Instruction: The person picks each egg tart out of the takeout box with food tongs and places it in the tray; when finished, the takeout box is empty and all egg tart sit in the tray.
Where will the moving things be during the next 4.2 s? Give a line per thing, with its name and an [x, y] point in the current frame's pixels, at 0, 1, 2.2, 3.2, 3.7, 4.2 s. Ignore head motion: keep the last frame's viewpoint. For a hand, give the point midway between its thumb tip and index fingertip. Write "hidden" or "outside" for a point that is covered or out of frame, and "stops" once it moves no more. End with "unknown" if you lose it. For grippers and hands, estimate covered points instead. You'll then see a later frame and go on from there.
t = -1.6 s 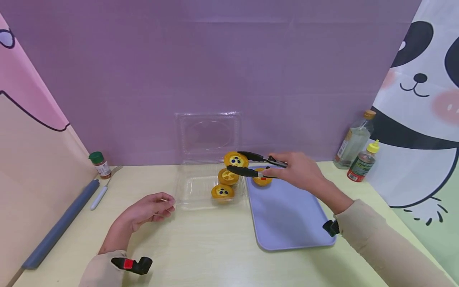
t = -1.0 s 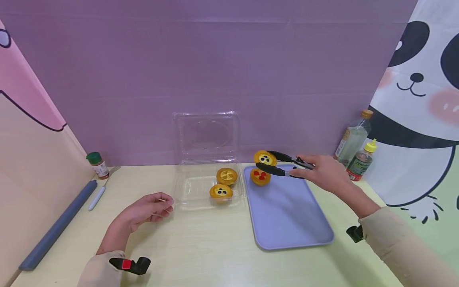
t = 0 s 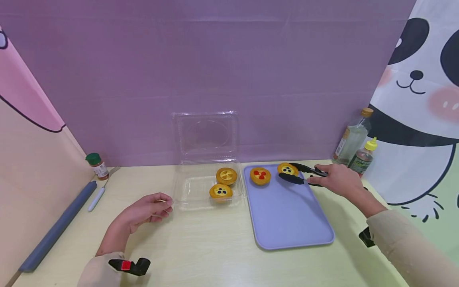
black and steel food tongs: [310, 176] [304, 178] [304, 179] [304, 178] [305, 174] [299, 169]
right hand: [301, 172] [297, 175] [297, 175] [296, 174] [297, 170] [292, 166]

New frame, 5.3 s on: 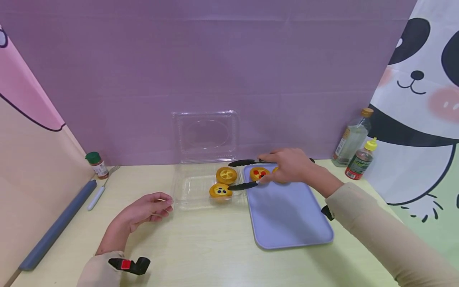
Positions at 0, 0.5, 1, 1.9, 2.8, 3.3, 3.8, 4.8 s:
black and steel food tongs: [262, 172] [249, 175] [238, 178] [236, 180] [234, 182] [234, 179] [241, 177] [264, 177]
egg tart with three blueberries: [221, 191] [218, 190] [211, 188] [211, 188] [209, 188] [209, 183] [215, 178] [236, 172]
right hand: [251, 170] [239, 172] [228, 176] [227, 177] [223, 180] [225, 178] [232, 174] [258, 175]

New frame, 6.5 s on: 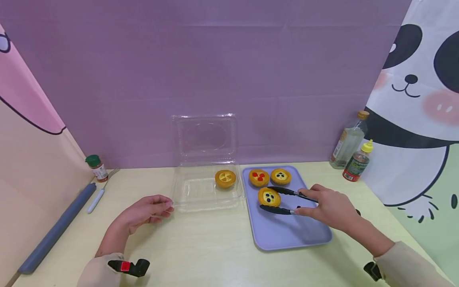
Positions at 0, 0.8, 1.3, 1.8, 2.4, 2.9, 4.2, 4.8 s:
black and steel food tongs: [297, 203] [293, 201] [292, 201] [291, 200] [291, 199] [290, 198] [282, 185] [258, 178]
right hand: [288, 201] [284, 199] [283, 197] [282, 198] [282, 196] [282, 195] [274, 182] [250, 176]

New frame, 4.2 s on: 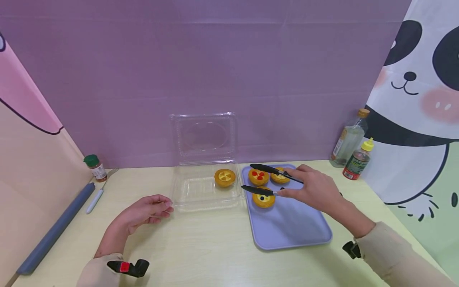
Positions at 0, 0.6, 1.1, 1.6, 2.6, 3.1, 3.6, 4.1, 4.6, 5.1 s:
black and steel food tongs: [282, 184] [258, 177] [240, 175] [236, 177] [236, 178] [234, 180] [235, 181] [234, 182] [236, 183] [242, 180]
right hand: [274, 181] [250, 175] [233, 173] [229, 176] [229, 177] [227, 178] [228, 179] [227, 179] [229, 179] [234, 177]

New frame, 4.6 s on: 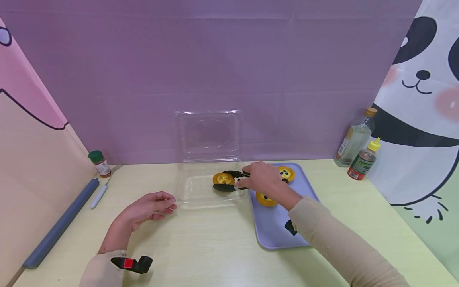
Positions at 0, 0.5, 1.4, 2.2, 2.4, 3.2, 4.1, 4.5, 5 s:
black and steel food tongs: [240, 181] [245, 178] [291, 180] [317, 191] [317, 194] stops
egg tart with yellow fruit pieces: [223, 180] [226, 176] [264, 174] [293, 185] [294, 188] [293, 191] stops
right hand: [232, 177] [238, 175] [282, 177] [308, 188] [308, 191] stops

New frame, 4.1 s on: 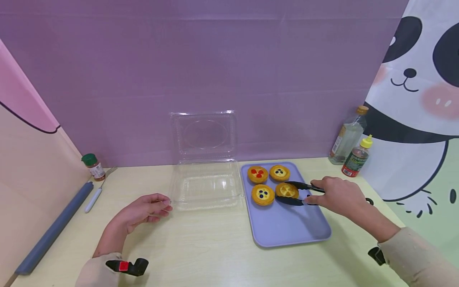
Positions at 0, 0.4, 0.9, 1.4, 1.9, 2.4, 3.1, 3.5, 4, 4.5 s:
black and steel food tongs: [308, 195] [308, 195] [310, 194] [312, 192] [323, 184] [342, 189] [352, 199] [352, 198] [352, 201] [352, 203]
right hand: [299, 192] [299, 192] [300, 191] [303, 188] [314, 181] [334, 184] [345, 194] [345, 193] [345, 196] [346, 197]

